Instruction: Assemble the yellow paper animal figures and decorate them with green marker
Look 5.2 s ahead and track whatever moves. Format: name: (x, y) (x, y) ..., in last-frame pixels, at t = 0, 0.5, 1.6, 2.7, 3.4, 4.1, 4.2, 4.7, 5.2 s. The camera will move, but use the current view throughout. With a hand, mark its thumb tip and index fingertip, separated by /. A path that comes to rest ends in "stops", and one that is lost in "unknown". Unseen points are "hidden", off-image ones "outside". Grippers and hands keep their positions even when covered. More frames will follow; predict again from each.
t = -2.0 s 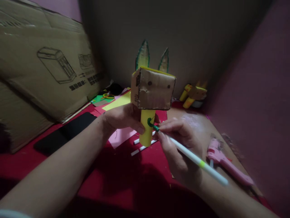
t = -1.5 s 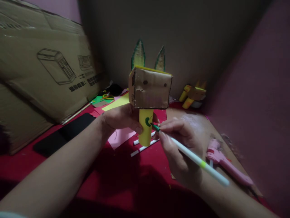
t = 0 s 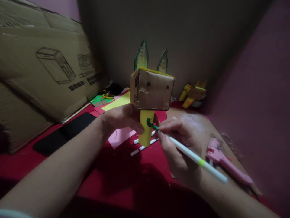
right hand: (159, 133)/(161, 135) (161, 134)/(163, 137) (161, 135)/(164, 138) (163, 135)/(166, 137) (163, 133)/(166, 138) (162, 133)/(165, 137) (162, 133)/(165, 137) (161, 132)/(166, 136) (162, 133)/(167, 139)

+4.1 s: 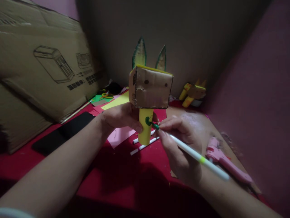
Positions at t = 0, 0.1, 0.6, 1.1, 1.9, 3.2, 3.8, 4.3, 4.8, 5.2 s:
right hand: (161, 132)/(164, 136) (161, 133)/(164, 136) (160, 131)/(165, 135) (161, 132)/(166, 138) (159, 132)/(161, 133) (161, 131)/(162, 130) (162, 129)/(164, 127) (162, 131)/(163, 129) (158, 131)/(161, 130) (158, 131)/(160, 130)

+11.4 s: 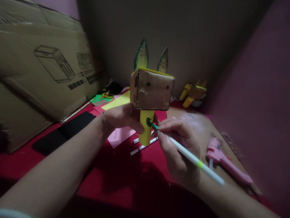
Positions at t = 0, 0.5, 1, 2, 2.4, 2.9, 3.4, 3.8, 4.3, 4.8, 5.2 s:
cardboard-headed yellow animal figure with green-edged ears: (151, 94) (143, 96) (142, 98) (140, 103) (142, 106) stops
green marker with white barrel: (187, 154) (191, 144) (197, 159) (174, 172) (174, 175) (175, 168) (176, 169) (177, 169) (180, 168) stops
left hand: (142, 134)/(154, 125) (139, 128)/(150, 121) (134, 134)/(151, 121) (127, 141)/(141, 129) (127, 142)/(140, 131) (128, 143)/(143, 128) (129, 144)/(140, 131) (129, 141)/(140, 130) (129, 143)/(143, 129) (129, 142)/(142, 130) (129, 142)/(141, 131)
right hand: (159, 134)/(161, 134) (167, 124)/(165, 121) (169, 135)/(167, 120) (151, 138)/(150, 138) (150, 140)/(148, 139) (151, 140)/(154, 137) (151, 139)/(153, 138) (152, 141)/(154, 137) (155, 138)/(157, 138) (152, 138)/(154, 136) (154, 140)/(155, 141)

